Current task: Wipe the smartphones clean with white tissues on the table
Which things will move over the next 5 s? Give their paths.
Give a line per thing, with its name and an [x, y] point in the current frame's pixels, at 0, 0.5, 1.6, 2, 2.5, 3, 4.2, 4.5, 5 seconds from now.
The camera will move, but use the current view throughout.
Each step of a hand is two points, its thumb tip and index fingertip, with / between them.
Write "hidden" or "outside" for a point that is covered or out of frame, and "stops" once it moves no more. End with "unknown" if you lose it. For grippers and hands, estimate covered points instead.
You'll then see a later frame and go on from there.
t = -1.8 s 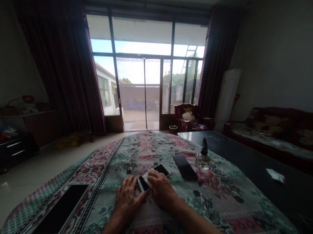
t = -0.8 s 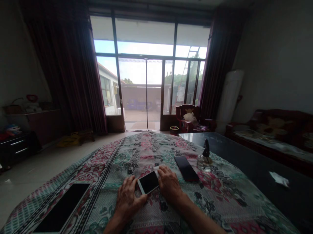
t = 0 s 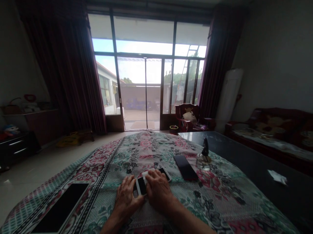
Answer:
white tissue: [145, 175] [155, 169] [151, 173] [147, 175] [155, 169] [150, 173] [146, 177] [154, 170] [157, 168]
right hand: [148, 183]/[145, 181] [157, 175]/[155, 169] [155, 181]/[151, 173] [150, 184]/[147, 176] [158, 176]/[156, 168] [154, 182]/[150, 173] [150, 188]/[146, 177] [157, 178]/[155, 169] [160, 176]/[157, 167]

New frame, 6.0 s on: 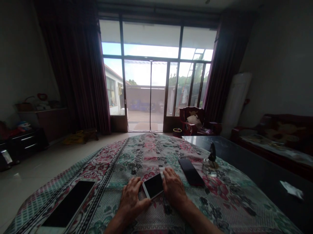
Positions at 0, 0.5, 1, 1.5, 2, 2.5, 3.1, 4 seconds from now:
white tissue: [162, 171] [149, 180] [164, 171] [148, 181] [161, 171] [155, 176] [162, 171] [159, 173]
right hand: [165, 179]/[163, 170] [154, 193]/[148, 181] [166, 177]/[164, 169] [153, 194]/[148, 182] [163, 178]/[161, 171] [160, 186]/[154, 176] [166, 176]/[161, 170] [163, 178]/[158, 176]

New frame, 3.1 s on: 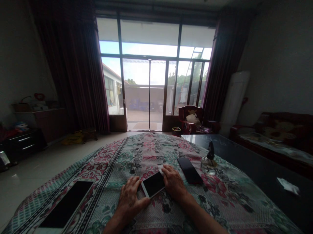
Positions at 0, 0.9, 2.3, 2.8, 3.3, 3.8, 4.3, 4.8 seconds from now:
white tissue: [161, 170] [157, 172] [158, 172] [152, 176] [161, 171] [153, 176] [154, 174] [155, 173]
right hand: [165, 175]/[160, 169] [162, 177]/[156, 175] [161, 178]/[157, 174] [157, 181]/[152, 182] [164, 175]/[159, 173] [157, 182]/[152, 180] [159, 180]/[154, 178] [160, 178]/[155, 176]

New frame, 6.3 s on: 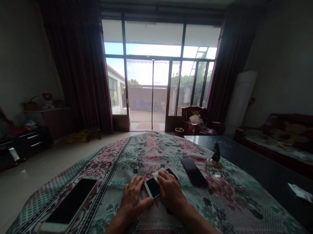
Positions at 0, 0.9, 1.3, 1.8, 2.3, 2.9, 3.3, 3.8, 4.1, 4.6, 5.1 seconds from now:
white tissue: [156, 175] [160, 173] [151, 180] [162, 173] [151, 180] [156, 178] [153, 183] [163, 175] [159, 178] [149, 190] [165, 176]
right hand: [162, 185]/[155, 177] [166, 183]/[159, 175] [158, 188]/[150, 186] [169, 181]/[161, 174] [158, 188]/[150, 187] [161, 185]/[156, 186] [158, 186]/[156, 190] [169, 179]/[165, 178] [165, 182]/[161, 183] [155, 195]/[151, 196] [170, 177]/[165, 177]

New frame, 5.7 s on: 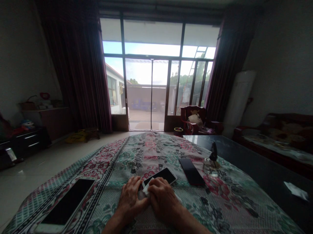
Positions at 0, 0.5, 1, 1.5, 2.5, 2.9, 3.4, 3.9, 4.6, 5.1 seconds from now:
white smartphone: [159, 182] [158, 183] [159, 182] [158, 182] [159, 182] [158, 183] [158, 179] [158, 179] [153, 184] [150, 188]
white tissue: [146, 190] [161, 175] [150, 186] [157, 177] [153, 180] [159, 175] [162, 173] [162, 173] [160, 183] [158, 192]
left hand: [146, 198]/[143, 181] [146, 199]/[142, 181] [146, 199]/[143, 181] [146, 199]/[142, 181] [146, 199]/[142, 181] [145, 198]/[142, 181] [140, 189]/[142, 189] [142, 189]/[143, 192] [139, 184]/[142, 185] [144, 186]/[141, 182]
right hand: [151, 194]/[149, 196] [166, 177]/[162, 178] [155, 189]/[152, 191] [162, 179]/[158, 180] [158, 184]/[155, 185] [163, 179]/[161, 177] [167, 177]/[163, 175] [165, 178]/[162, 175] [165, 183]/[161, 182] [165, 193]/[158, 193]

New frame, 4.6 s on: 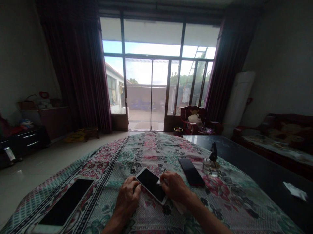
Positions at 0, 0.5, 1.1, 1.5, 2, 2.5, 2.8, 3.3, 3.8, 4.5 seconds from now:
white smartphone: [152, 185] [149, 188] [147, 194] [149, 191] [146, 187] [146, 186] [146, 186] [147, 187] [148, 190] [151, 191]
white tissue: [159, 183] [158, 192] [157, 190] [160, 174] [159, 173] [150, 183] [157, 172] [150, 181] [159, 173] [150, 179]
left hand: [138, 184]/[142, 185] [143, 186]/[141, 182] [145, 190]/[140, 180] [151, 203]/[143, 179] [144, 196]/[139, 188] [144, 197]/[139, 185] [144, 197]/[139, 186] [146, 199]/[142, 189] [143, 207]/[140, 189] [144, 207]/[143, 187]
right hand: [165, 183]/[160, 183] [165, 193]/[158, 193] [165, 193]/[156, 192] [160, 174]/[157, 171] [161, 176]/[158, 176] [154, 187]/[150, 190] [160, 175]/[156, 177] [154, 186]/[151, 188] [162, 175]/[158, 177] [155, 184]/[151, 184]

